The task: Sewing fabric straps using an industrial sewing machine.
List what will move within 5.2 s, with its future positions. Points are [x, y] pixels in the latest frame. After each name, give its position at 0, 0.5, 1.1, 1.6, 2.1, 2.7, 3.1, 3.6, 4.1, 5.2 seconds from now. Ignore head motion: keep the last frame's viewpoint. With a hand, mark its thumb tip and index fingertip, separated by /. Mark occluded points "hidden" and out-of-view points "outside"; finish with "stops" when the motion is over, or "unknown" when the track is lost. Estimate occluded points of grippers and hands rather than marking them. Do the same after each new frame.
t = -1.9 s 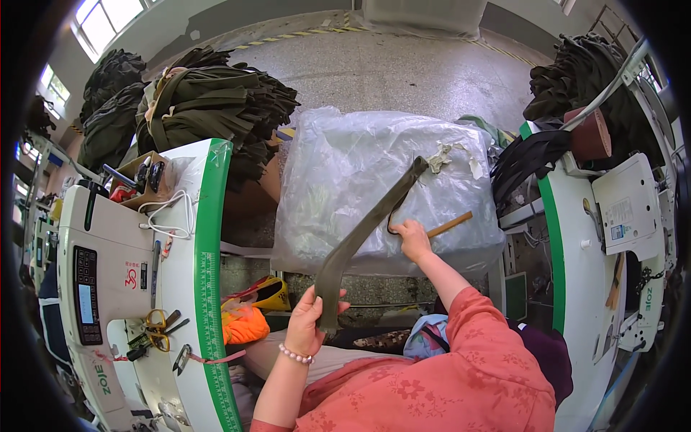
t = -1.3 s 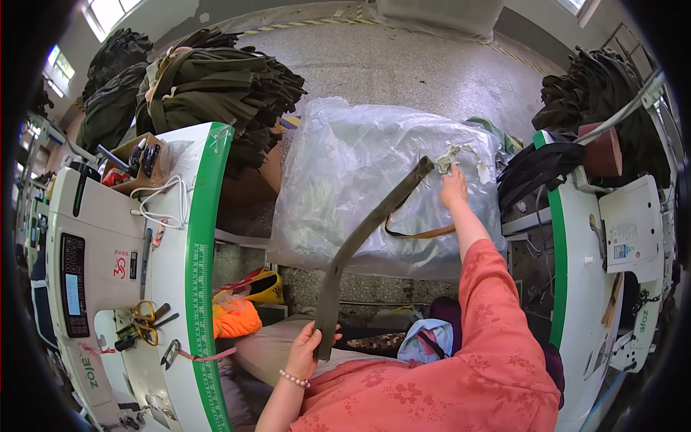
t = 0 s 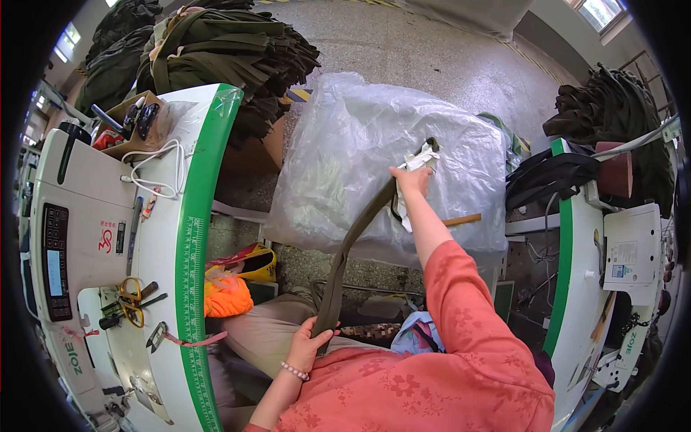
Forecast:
olive fabric strap: [356, 229] [352, 214] [372, 220] [341, 276] [366, 335] stops
white cloth strip: [415, 165] [399, 145] [420, 119] [384, 150] [414, 156] stops
left hand: [329, 329]/[330, 318] [316, 327]/[316, 316] [330, 311]/[336, 305] [296, 349]/[286, 334] outside outside outside outside unknown
right hand: [398, 169]/[428, 172] [380, 149]/[386, 139] [402, 135]/[422, 123] [363, 232]/[369, 220] [288, 406]/[272, 403] outside outside unknown

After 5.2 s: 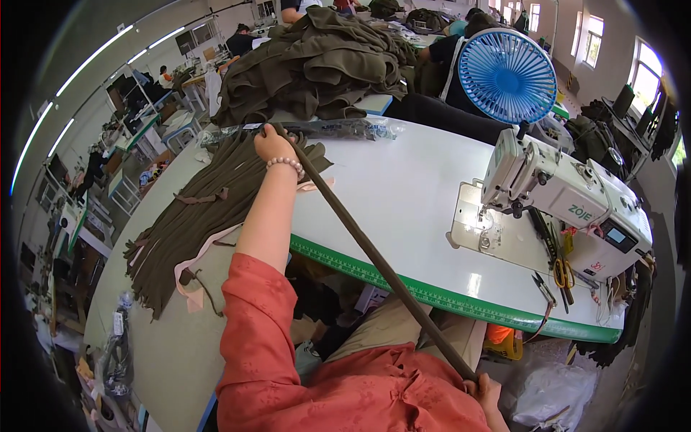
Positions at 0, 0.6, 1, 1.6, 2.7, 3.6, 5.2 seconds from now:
olive fabric strap: [373, 254] [392, 275] [468, 274] [475, 272] [480, 249] [471, 253] [462, 256]
left hand: [266, 123]/[273, 128] [340, 81]/[387, 98] [492, 199]/[509, 188] [483, 223]/[484, 213] [489, 222]/[494, 201] [482, 221]/[488, 205] [476, 219]/[481, 209]
right hand: [463, 382]/[478, 383] [456, 383]/[455, 361] [426, 327]/[420, 317] [458, 315]/[454, 318] [471, 285]/[475, 298] [528, 219]/[533, 212] [489, 207]/[488, 204]

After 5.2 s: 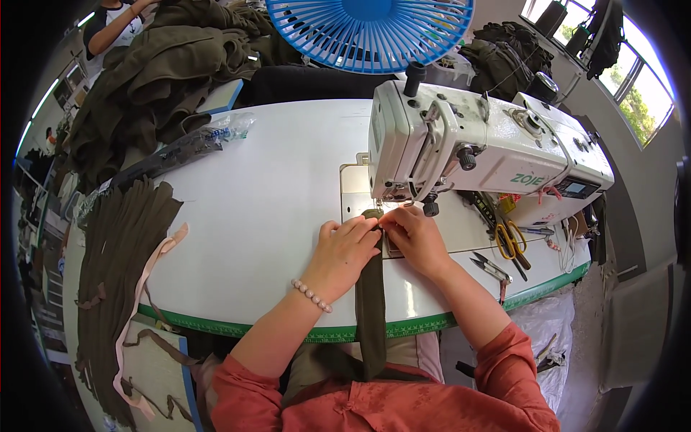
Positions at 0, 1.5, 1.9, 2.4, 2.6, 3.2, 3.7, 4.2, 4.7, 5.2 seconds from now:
olive fabric strap: [370, 305] [365, 306] [376, 310] [369, 320] [364, 304] stops
dark olive zipper: hidden hidden hidden hidden hidden hidden hidden [190, 180] [218, 216] [285, 236]
clear plastic bag of zippers: [178, 152] [178, 152] [178, 152] [178, 152] [178, 152] [156, 178] [146, 184] [150, 178] [149, 178] [159, 174]
left hand: [374, 252]/[378, 234] [371, 253]/[375, 235] [373, 264]/[374, 244] [207, 202]/[184, 180] [202, 195]/[176, 175] [164, 194]/[145, 175] [165, 196]/[145, 178] [171, 195]/[150, 176] [179, 198]/[159, 174] [240, 219]/[225, 166]
right hand: [389, 227]/[387, 222] [434, 212]/[437, 199] [427, 227]/[431, 217] [299, 281]/[290, 262] [237, 177]/[244, 155] [188, 175]/[180, 180] [186, 181]/[191, 176] [201, 181]/[207, 179] [288, 266]/[293, 256] [414, 402]/[422, 391]

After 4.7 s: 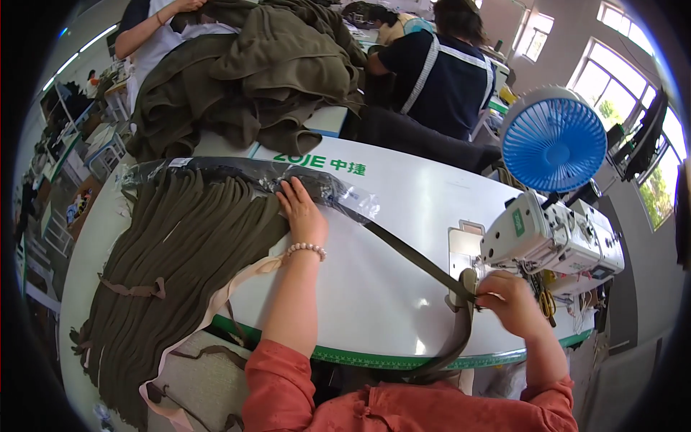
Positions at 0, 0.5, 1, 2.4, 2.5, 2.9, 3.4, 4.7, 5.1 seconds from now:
dark olive zipper: [405, 251] [520, 281] [539, 359] [521, 376] [522, 375] [527, 412] [516, 390] [491, 308] [482, 297]
clear plastic bag of zippers: [254, 173] [250, 157] stops
left hand: [310, 211]/[293, 178] [428, 258]/[433, 212] [451, 298]/[454, 287] [518, 384]/[516, 369] [518, 384]/[516, 368] [535, 394]/[537, 388] [513, 396]/[513, 388] [444, 283]/[457, 280] [521, 331]/[528, 322]
right hand: [483, 300]/[488, 293] [552, 370]/[550, 366] unknown

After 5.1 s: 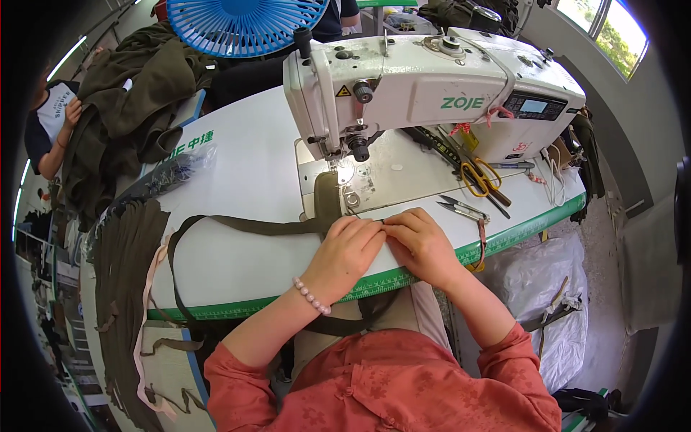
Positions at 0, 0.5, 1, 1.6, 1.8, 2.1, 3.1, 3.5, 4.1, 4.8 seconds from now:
dark olive zipper: [254, 226] [267, 234] [286, 256] [279, 255] [277, 256] [276, 259] [276, 259] [277, 257] [277, 257] [339, 351]
left hand: [371, 252]/[380, 236] [376, 237]/[385, 221] [378, 235]/[383, 221] [372, 235]/[376, 222] [369, 236]/[373, 223] [366, 237]/[372, 223] [364, 238]/[372, 222] [365, 238]/[373, 222] [366, 235]/[374, 220] [359, 265]/[360, 246]
right hand: [396, 242]/[389, 229] [407, 215]/[402, 205] [405, 167]/[402, 157] [396, 173]/[399, 168] [388, 202]/[392, 199] [383, 216]/[385, 212] [384, 213]/[386, 212] [383, 208]/[383, 206] [397, 199]/[398, 197] [384, 258]/[381, 250]

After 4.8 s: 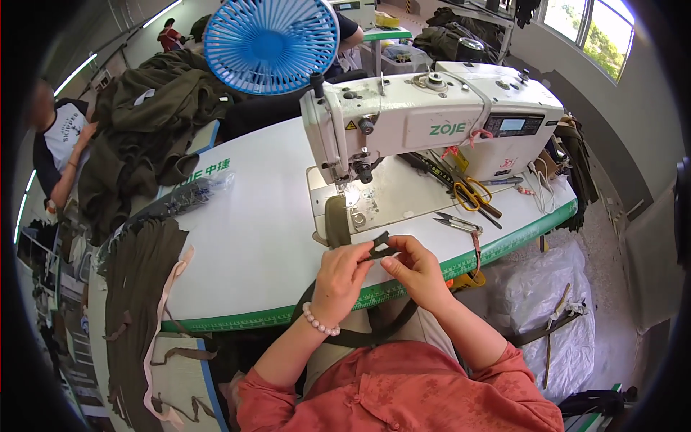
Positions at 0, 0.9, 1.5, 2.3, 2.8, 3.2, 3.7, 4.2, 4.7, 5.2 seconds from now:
dark olive zipper: [351, 338] [373, 391] [354, 360] [351, 332] [352, 326] [353, 327] [355, 330] [358, 334] [359, 342] [383, 337]
left hand: [368, 262]/[369, 244] [374, 400]/[379, 389] [353, 360]/[357, 354] [360, 334]/[360, 325] [364, 326]/[363, 322] [365, 325]/[366, 322] [366, 328]/[367, 324] [366, 325]/[366, 322] [369, 338]/[368, 334] [375, 356]/[386, 357]
right hand: [388, 257]/[386, 252] [396, 388]/[380, 387] [376, 348]/[368, 347] [374, 328]/[366, 322] [379, 317]/[372, 318] [381, 317]/[382, 324] [380, 327]/[383, 331] [378, 317]/[377, 323] [382, 335]/[381, 332] [368, 256]/[370, 256]

